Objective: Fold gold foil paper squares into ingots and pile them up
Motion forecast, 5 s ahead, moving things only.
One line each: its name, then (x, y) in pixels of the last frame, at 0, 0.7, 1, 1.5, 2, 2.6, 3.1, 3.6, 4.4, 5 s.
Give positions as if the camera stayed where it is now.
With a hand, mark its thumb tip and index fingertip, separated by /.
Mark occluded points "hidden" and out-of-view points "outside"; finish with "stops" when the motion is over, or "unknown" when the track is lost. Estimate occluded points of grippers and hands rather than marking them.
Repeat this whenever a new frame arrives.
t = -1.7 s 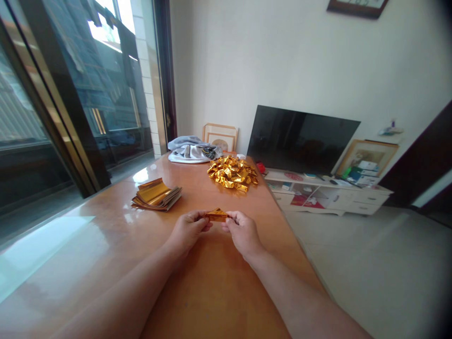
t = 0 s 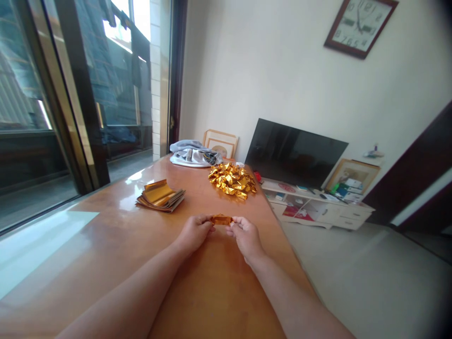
folded gold foil ingot: (222, 220) (223, 219) (227, 211) (231, 197) (240, 194) stops
left hand: (214, 225)/(220, 221) (213, 215)/(217, 216) (201, 204)/(202, 209) (186, 201)/(187, 202) (189, 201)/(187, 203) (190, 199)/(188, 203) (186, 200)/(185, 202) (161, 198)/(163, 198) (166, 204)/(168, 203) (158, 202)/(158, 202)
right hand: (231, 223)/(230, 220) (234, 219)/(235, 221) (239, 213)/(240, 216) (240, 201)/(241, 203) (247, 184)/(244, 185) (245, 182)/(243, 180) (245, 201)/(241, 205) (241, 219)/(240, 230) (238, 224)/(236, 235) (238, 224)/(236, 236)

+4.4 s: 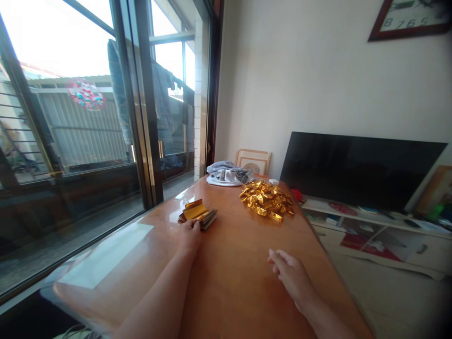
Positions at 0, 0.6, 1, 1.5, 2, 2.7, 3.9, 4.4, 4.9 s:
gold foil paper square: (195, 211) (195, 211) (198, 209) (234, 210) (262, 237) (252, 239) (260, 254) (258, 252) (254, 253)
left hand: (201, 223)/(203, 221) (195, 220)/(195, 220) (195, 216)/(193, 217) (223, 227)/(224, 225) (246, 247)/(248, 249) (249, 247)/(249, 246) (247, 262)/(258, 252) (248, 263)/(254, 260) (247, 273)/(249, 272)
right hand: (271, 252)/(270, 265) (272, 252)/(270, 265) (272, 251)/(271, 265) (273, 247)/(269, 259) (274, 248)/(275, 255) (278, 240)/(269, 252) (271, 249)/(267, 250) (269, 256)/(266, 253) (268, 263)/(270, 246)

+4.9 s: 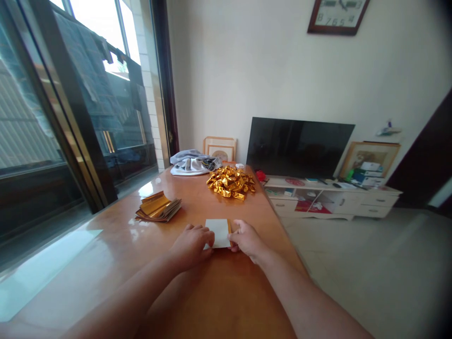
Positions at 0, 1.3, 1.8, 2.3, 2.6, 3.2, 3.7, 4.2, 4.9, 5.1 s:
right hand: (229, 237)/(231, 223) (226, 256)/(226, 253) (228, 250)/(227, 254) stops

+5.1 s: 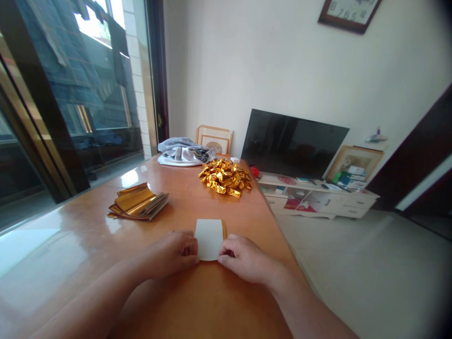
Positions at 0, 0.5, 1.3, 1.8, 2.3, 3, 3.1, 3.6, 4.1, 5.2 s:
left hand: (197, 259)/(191, 262) (198, 255)/(190, 260) (199, 252)/(189, 258) (197, 249)/(188, 258) (201, 252)/(189, 258) (198, 253)/(194, 253) (198, 252)/(204, 250) (207, 257)/(214, 268) (207, 258)/(213, 268) (192, 258)/(203, 263)
right hand: (223, 259)/(223, 262) (224, 257)/(226, 264) (223, 253)/(229, 257) (222, 254)/(229, 258) (223, 252)/(229, 257) (223, 253)/(228, 255) (222, 253)/(229, 254) (229, 254)/(239, 252) (224, 257)/(226, 254) (224, 262)/(223, 260)

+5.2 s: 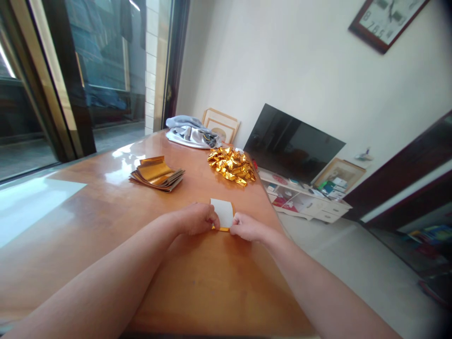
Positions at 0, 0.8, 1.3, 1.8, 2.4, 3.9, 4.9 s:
gold foil paper square: (222, 215) (222, 213) (221, 213) (221, 213) (222, 215) (230, 204) (221, 201)
left hand: (209, 228)/(218, 233) (205, 229)/(213, 230) (204, 229)/(213, 230) (206, 227)/(211, 229) (209, 227)/(210, 227) (220, 200)/(214, 207) (218, 212)/(218, 215)
right hand: (235, 234)/(235, 233) (225, 232)/(218, 226) (218, 233)/(224, 231) (213, 237)/(224, 230) (236, 236)/(247, 233) (234, 216)/(237, 218) (236, 212)/(236, 208)

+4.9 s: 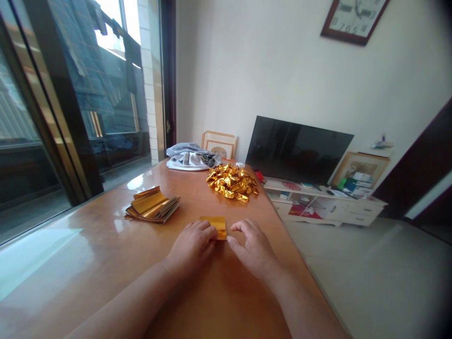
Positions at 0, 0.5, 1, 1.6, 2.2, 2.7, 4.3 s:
gold foil paper square: (215, 227) (220, 232) (221, 236) stops
left hand: (214, 241)/(214, 245) (219, 255)/(222, 256) (209, 253)/(211, 258) (208, 247)/(210, 248) (208, 249)/(208, 251) (210, 249)/(208, 251) (216, 255)/(224, 263)
right hand: (233, 238)/(233, 233) (231, 254)/(231, 258) (232, 252)/(233, 258) (233, 247)/(233, 246) (233, 250)/(234, 245) (233, 251)/(234, 246) (237, 253)/(232, 254)

